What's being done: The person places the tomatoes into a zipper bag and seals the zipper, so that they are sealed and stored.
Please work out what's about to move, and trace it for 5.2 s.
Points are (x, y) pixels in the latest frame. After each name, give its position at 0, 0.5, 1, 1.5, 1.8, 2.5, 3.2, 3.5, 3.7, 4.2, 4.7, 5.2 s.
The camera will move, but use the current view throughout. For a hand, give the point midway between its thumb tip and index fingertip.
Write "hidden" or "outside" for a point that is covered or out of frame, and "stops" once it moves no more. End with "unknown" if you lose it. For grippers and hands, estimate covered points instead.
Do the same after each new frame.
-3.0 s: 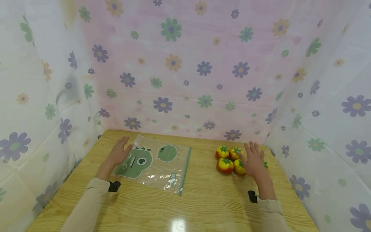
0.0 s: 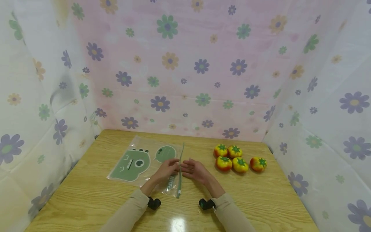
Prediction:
clear zipper bag with green dinosaur print: (150, 165) (150, 165) (150, 165) (150, 165) (150, 165) (153, 165) (155, 164) stops
left hand: (182, 164) (182, 163) (182, 163) (182, 163) (183, 163) (181, 160) (174, 155) (172, 154) (171, 154) (165, 153) (161, 153) (168, 156)
right hand: (189, 162) (184, 165) (182, 167) (183, 167) (182, 166) (183, 163) (190, 162) (192, 162) (193, 162) (196, 162) (198, 163) (195, 163)

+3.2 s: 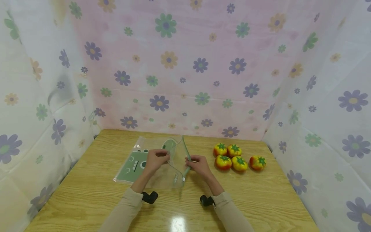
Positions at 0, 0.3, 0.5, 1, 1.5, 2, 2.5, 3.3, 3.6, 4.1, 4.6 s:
left hand: (173, 155) (171, 153) (170, 153) (164, 152) (160, 152) (167, 155) (172, 155) (176, 155) stops
right hand: (189, 161) (191, 161) (192, 161) (196, 161) (198, 163) (194, 162) (194, 162) (197, 161) (204, 159) (223, 155) (228, 159)

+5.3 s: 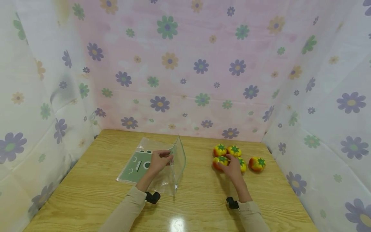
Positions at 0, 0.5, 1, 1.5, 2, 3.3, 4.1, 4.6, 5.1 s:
yellow-red tomato: (220, 163) (219, 162) (219, 162) (217, 160) (210, 160) (188, 155) (186, 158) (186, 160) (185, 164)
right hand: (226, 160) (224, 161) (224, 161) (221, 159) (215, 159) (193, 155) (191, 157) (191, 160) (189, 164)

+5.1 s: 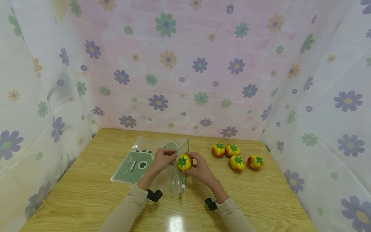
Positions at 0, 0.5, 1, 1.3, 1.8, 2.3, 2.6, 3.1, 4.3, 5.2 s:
yellow-red tomato: (184, 163) (183, 165) (182, 166) (182, 166) (181, 167) (181, 166) (181, 166) (177, 165) stops
right hand: (188, 163) (186, 165) (185, 166) (185, 166) (185, 166) (185, 165) (185, 166) (182, 165) (189, 160) (212, 157)

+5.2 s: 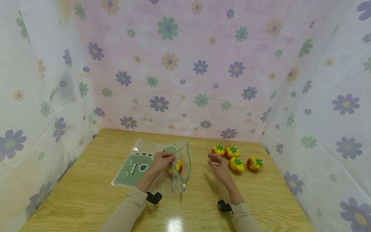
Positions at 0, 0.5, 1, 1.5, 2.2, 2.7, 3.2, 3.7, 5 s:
yellow-red tomato: (237, 165) (237, 165) (237, 165) (237, 165) (237, 165) (233, 164) (231, 164) (230, 164) (217, 162)
right hand: (212, 158) (223, 157) (236, 156) (245, 157) (244, 164) (239, 164) (237, 165) (236, 165) (222, 163)

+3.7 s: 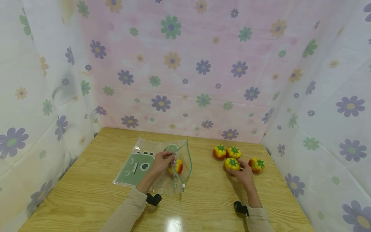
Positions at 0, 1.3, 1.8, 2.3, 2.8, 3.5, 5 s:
yellow-red tomato: (232, 165) (219, 163) (211, 167) (202, 168) (196, 169) (190, 169) (184, 166)
right hand: (237, 165) (224, 164) (215, 167) (207, 169) (201, 170) (196, 169) (188, 167)

